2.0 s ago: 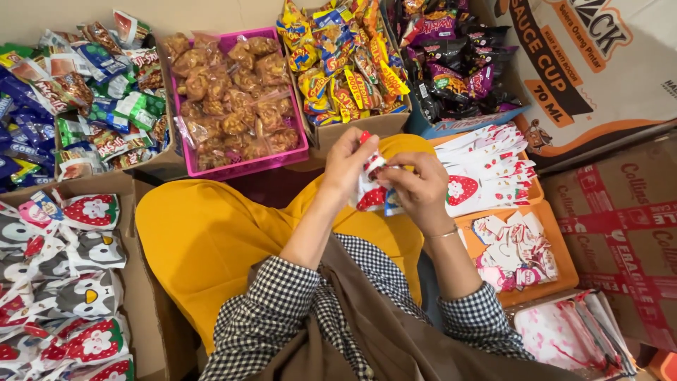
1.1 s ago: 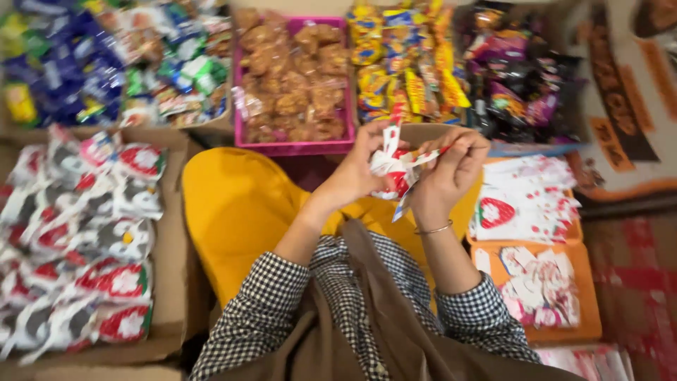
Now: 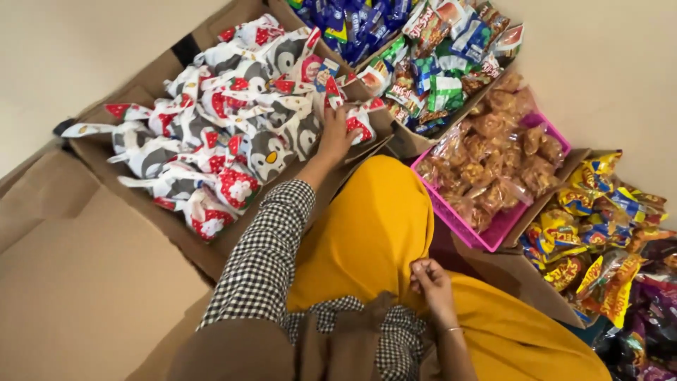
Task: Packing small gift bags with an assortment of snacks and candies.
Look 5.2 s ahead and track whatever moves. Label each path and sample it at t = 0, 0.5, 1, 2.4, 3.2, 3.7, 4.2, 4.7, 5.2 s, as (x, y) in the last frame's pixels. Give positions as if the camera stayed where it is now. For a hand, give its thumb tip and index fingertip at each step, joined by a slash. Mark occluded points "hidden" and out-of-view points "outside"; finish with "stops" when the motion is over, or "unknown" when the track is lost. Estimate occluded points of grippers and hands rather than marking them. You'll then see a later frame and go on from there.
strawberry gift bag: hidden hidden hidden outside outside (611, 345) (614, 347) (586, 300) (495, 236)
left hand: (356, 131)/(349, 109) (353, 123)/(337, 114) (386, 132)/(367, 110) (460, 273)/(461, 266) outside (654, 370)/(648, 363) (615, 368)/(636, 336) (613, 322)/(591, 276) (498, 241)/(510, 221)
right hand: (418, 267)/(413, 269) (414, 267)/(410, 269) (413, 260)/(412, 259) outside outside outside outside (596, 346)/(594, 334) (488, 240)/(488, 245)

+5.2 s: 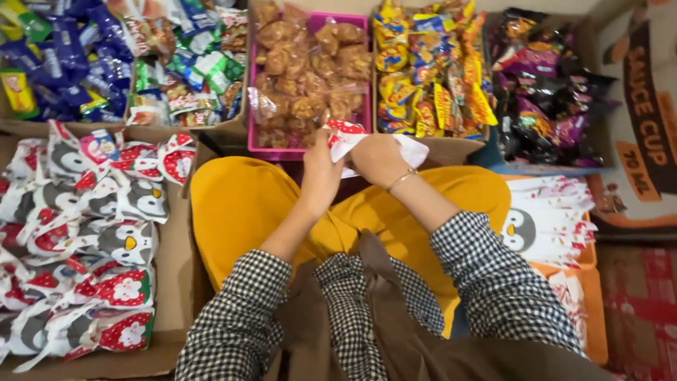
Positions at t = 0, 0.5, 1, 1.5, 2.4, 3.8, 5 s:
strawberry gift bag: (365, 146) (295, 128) (296, 124) (294, 129) (245, 115) (191, 89) (160, 79)
clear packet of brown snacks: hidden hidden (340, 91) (289, 74) hidden hidden hidden
green and white snack packet: (217, 71) (217, 71) (217, 71) (217, 71) (217, 71) (212, 77) (171, 85)
left hand: (343, 154)/(336, 132) (276, 126)/(257, 119) (275, 112)/(261, 118) (277, 117)/(268, 117) (228, 93)/(233, 94) (163, 66)/(169, 79) (135, 74)/(122, 78)
right hand: (361, 155)/(366, 157) (327, 87)/(324, 80) (330, 104)/(319, 89) (302, 75)/(295, 61) (263, 102)/(269, 112) (216, 67)/(217, 60) (157, 45)/(163, 54)

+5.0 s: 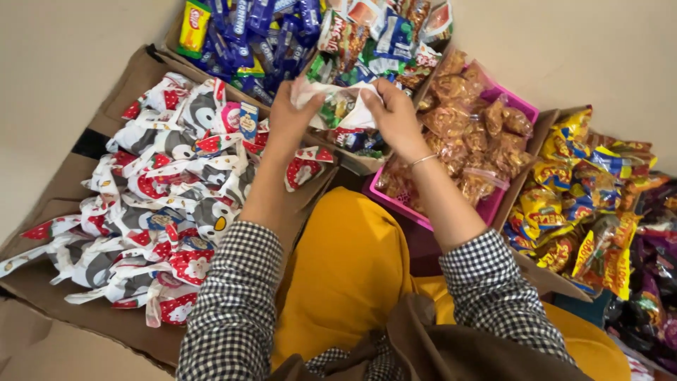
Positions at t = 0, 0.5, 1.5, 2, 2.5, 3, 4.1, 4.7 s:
strawberry gift bag: (342, 114) (325, 106) (376, 147) (458, 215) (534, 273) (595, 379) outside outside
green and white snack packet: (334, 109) (316, 104) (405, 165) (456, 200) hidden hidden hidden hidden
blue cookie packet: hidden (281, 67) (386, 85) (481, 202) (526, 272) (596, 366) outside hidden
left hand: (322, 97)/(305, 89) (279, 79)/(287, 73) (383, 111)/(370, 77) (462, 176)/(446, 168) (540, 262)/(537, 239) (580, 332)/(588, 313) outside/(660, 378) outside
right hand: (366, 91)/(363, 99) (347, 85)/(346, 93) (388, 101)/(387, 97) (496, 215)/(503, 220) (559, 281)/(576, 268) outside outside outside

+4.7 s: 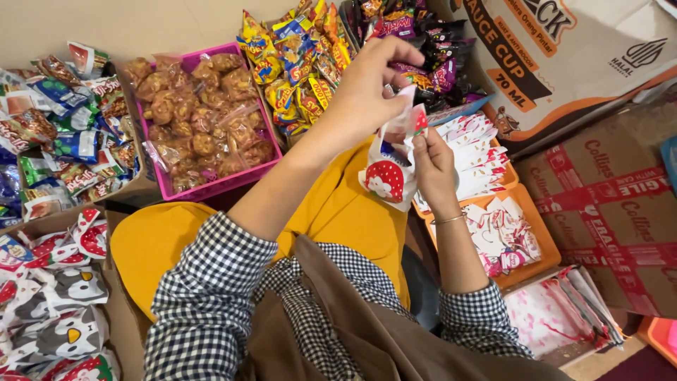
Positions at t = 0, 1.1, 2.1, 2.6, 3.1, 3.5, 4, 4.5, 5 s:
strawberry gift bag: (389, 173) (395, 171) (409, 174) (412, 174) (406, 176) (404, 175) (403, 174) stops
red birthday tag with string: hidden hidden hidden hidden hidden (480, 224) (502, 185) hidden hidden
left hand: (404, 101)/(419, 64) (387, 102)/(393, 113) (439, 146)/(426, 141) (439, 149)/(432, 147) (434, 148)/(429, 146) (432, 146)/(427, 144) (431, 144)/(427, 144) (426, 147)/(422, 143) (423, 150)/(421, 142)
right hand: (416, 140)/(408, 146) (440, 129)/(430, 132) (487, 225)/(485, 224) (458, 229)/(473, 208) (461, 234)/(469, 217) (477, 218)/(480, 214) (514, 170)/(507, 173) (498, 140)/(503, 140) (519, 121)/(527, 113)

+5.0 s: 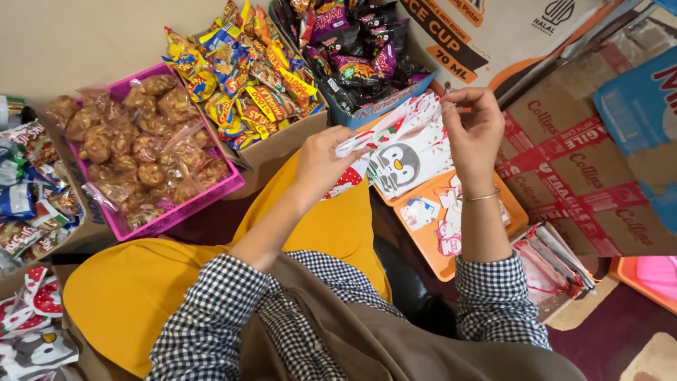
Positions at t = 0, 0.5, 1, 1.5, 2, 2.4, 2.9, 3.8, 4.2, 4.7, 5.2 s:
strawberry gift bag: (345, 176) (344, 175) (347, 176) (341, 173) (346, 168) (328, 174) (316, 166) (325, 163) (322, 169) (321, 187) (319, 182)
red birthday tag with string: hidden hidden hidden hidden hidden hidden hidden (317, 180) (332, 168) (332, 188) (325, 189)
left hand: (364, 148)/(360, 141) (362, 149)/(360, 141) (361, 152)/(363, 143) (339, 119)/(346, 123) (367, 139)/(360, 133) (347, 137)/(344, 136) (314, 112)/(314, 122) (330, 130)/(328, 126) (308, 145)/(310, 120) (319, 139)/(305, 133) (332, 161)/(309, 155)
right hand: (445, 106)/(450, 97) (436, 123)/(436, 102) (407, 123)/(409, 93) (404, 116)/(405, 110) (381, 93)/(396, 99) (369, 91)/(386, 89) (344, 134)/(341, 128) (322, 147)/(330, 124) (347, 117)/(353, 124) (326, 147)/(330, 143) (324, 158)/(322, 146)

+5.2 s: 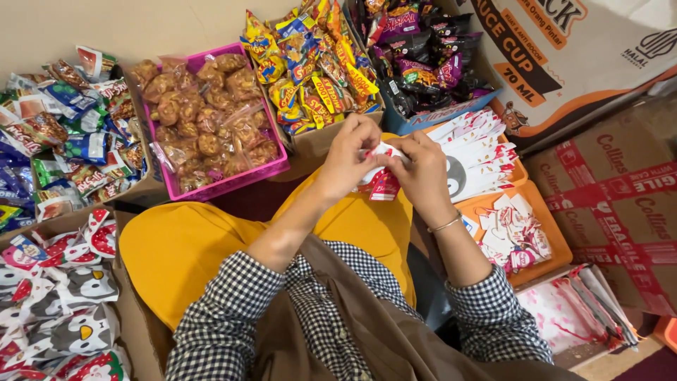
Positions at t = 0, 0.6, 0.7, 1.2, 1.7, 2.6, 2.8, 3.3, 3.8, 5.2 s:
strawberry gift bag: (379, 178) (373, 185) (371, 184) (368, 175) (336, 179) (83, 317) (113, 303) (108, 299) (101, 302) hidden
red birthday tag with string: (385, 186) (402, 196) (396, 194) (381, 202) (357, 189) (41, 340) (66, 318) (61, 315) (62, 305) hidden
left hand: (396, 160)/(374, 150) (372, 122)/(378, 129) (373, 121)/(375, 122) (360, 109)/(363, 110) (356, 175)/(326, 123) (85, 314)/(46, 338) (116, 297)/(82, 318) (102, 290)/(83, 313) (105, 238)/(46, 243) (274, 213)/(265, 221)
right hand: (386, 155)/(387, 144) (389, 154)/(377, 150) (395, 153)/(384, 153) (403, 194)/(397, 198) (389, 110)/(388, 121) (357, 152)/(370, 143) (358, 152)/(371, 144) (359, 161)/(375, 157) (351, 162)/(374, 159) (460, 184)/(467, 185)

